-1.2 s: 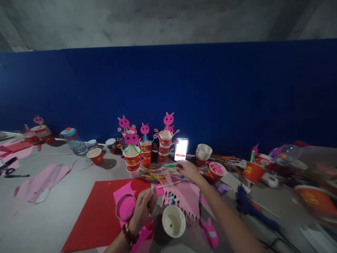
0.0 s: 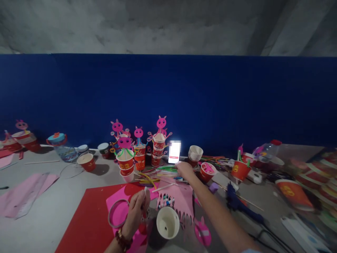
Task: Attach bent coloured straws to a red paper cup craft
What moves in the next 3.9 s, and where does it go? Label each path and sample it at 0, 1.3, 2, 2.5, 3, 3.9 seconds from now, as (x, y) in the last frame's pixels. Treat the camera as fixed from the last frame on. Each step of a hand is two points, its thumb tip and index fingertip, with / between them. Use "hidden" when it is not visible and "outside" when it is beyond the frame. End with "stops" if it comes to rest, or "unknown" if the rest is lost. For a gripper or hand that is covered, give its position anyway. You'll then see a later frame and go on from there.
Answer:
green straw: hidden hidden hidden hidden (150, 190) (191, 180)
short white straw: (145, 193) (146, 193) (147, 193) (141, 189) (132, 186) (124, 184)
left hand: (143, 189)/(144, 206) (144, 190)/(145, 205) (144, 190)/(145, 206) (150, 190)/(148, 187) (140, 184)/(141, 188) (134, 182)/(136, 184)
right hand: (175, 170)/(175, 166) (163, 171)/(163, 168) (165, 169)/(164, 165) (154, 191)/(153, 189) (177, 171)/(178, 166) (193, 178)/(191, 180)

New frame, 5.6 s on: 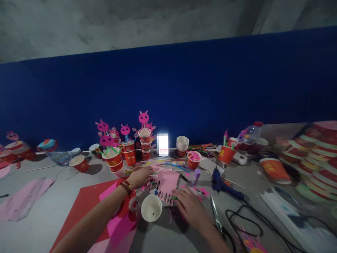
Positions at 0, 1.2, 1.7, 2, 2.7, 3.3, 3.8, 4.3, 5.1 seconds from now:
green straw: hidden (121, 181) (126, 180) (139, 168) (137, 170) (147, 178) (162, 194) (162, 223) (168, 226)
blue straw: hidden hidden hidden (152, 164) (144, 172) (154, 174) (161, 210) (167, 221) (172, 224)
short white straw: hidden (116, 173) (120, 172) (134, 159) (128, 160) (138, 168) (159, 182) (162, 193) (162, 199)
left hand: (152, 177)/(156, 175) (126, 172)/(128, 174) (130, 172)/(132, 174) (141, 161)/(144, 163) (138, 160)/(140, 162) (147, 168)/(150, 172) (166, 187)/(170, 197) (172, 200)/(180, 208) (173, 205)/(179, 210)
right hand: (177, 200)/(170, 196) (168, 164)/(170, 159) (168, 158)/(168, 155) (148, 161)/(148, 158) (150, 172)/(150, 175) (164, 189)/(163, 183) (171, 186)/(169, 172) (171, 192)/(168, 182) (171, 191)/(171, 194)

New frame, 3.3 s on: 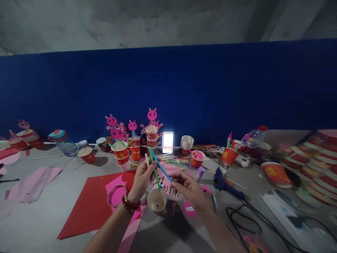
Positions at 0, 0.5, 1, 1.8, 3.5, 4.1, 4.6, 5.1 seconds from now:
green straw: (155, 171) (170, 185) (170, 211) (175, 214) (188, 201) stops
blue straw: (162, 167) (169, 200) (175, 210) (178, 213) (184, 208) (181, 211) (181, 205) (181, 206)
short white straw: (147, 161) (167, 175) (170, 185) (170, 191) hidden hidden hidden hidden
left hand: (157, 162)/(158, 165) (175, 180)/(177, 189) (180, 191)/(186, 200) (181, 197)/(185, 202) unknown
right hand: (171, 182)/(170, 177) (180, 178)/(177, 167) (179, 184)/(176, 175) (178, 183)/(178, 187) (197, 183)/(196, 182) (195, 185)/(194, 184) stops

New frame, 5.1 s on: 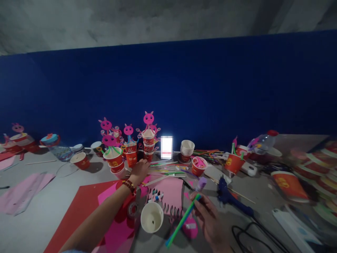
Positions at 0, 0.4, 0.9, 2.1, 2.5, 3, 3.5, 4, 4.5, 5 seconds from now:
green straw: (183, 221) (183, 220) (183, 219) (190, 248) (189, 239) (190, 232) (188, 230) (185, 227) (178, 215) (177, 214)
blue straw: (178, 226) (178, 225) (178, 224) outside (183, 245) (185, 233) (183, 232) (181, 229) (174, 215) (174, 210)
translucent white straw: hidden hidden hidden outside outside outside outside outside (167, 241) (162, 233)
long pale pink straw: hidden hidden hidden hidden hidden hidden (152, 165) (148, 156) (154, 159) (148, 154)
right hand: (194, 199)/(193, 197) (193, 200)/(193, 198) (194, 199)/(193, 197) (200, 217)/(197, 214) (201, 217)/(198, 215) (206, 212)/(203, 207) (204, 210)/(200, 205) (201, 209)/(197, 203) (195, 203)/(192, 197) (195, 202)/(193, 196)

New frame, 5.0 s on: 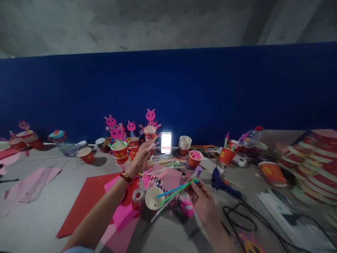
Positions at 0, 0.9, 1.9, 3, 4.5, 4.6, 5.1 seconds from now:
green straw: (176, 193) hidden (180, 193) (174, 218) (181, 218) (181, 218) (177, 219)
blue straw: (174, 190) hidden (178, 190) (174, 221) (184, 218) (183, 218) (180, 219)
long pale pink straw: (151, 146) (172, 158) (182, 180) (172, 221) (182, 237) (181, 236) (178, 241)
left hand: (149, 151)/(155, 149) (160, 170)/(156, 175) (153, 183)/(153, 179) (178, 197)/(180, 192) (190, 202)/(192, 210) (189, 203)/(191, 210) (186, 203)/(188, 210)

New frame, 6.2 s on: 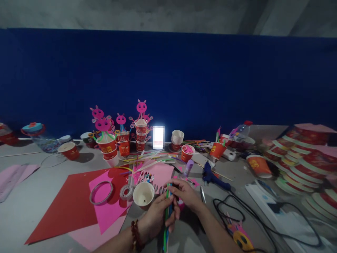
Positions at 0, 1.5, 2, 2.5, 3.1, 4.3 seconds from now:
green straw: (166, 214) (115, 191) hidden hidden (134, 247) (155, 239)
blue straw: (170, 214) hidden hidden hidden (148, 220) (161, 231)
long pale pink straw: (168, 221) hidden hidden hidden outside hidden
clear tape roll: (126, 192) (126, 192) hidden hidden (175, 243) (173, 233)
left hand: (174, 194)/(175, 202) (117, 198)/(119, 204) unknown
right hand: (167, 187)/(164, 187) (188, 195)/(187, 200) (182, 211)/(183, 219) (166, 251)/(158, 222) outside/(181, 242) (173, 246)/(177, 240)

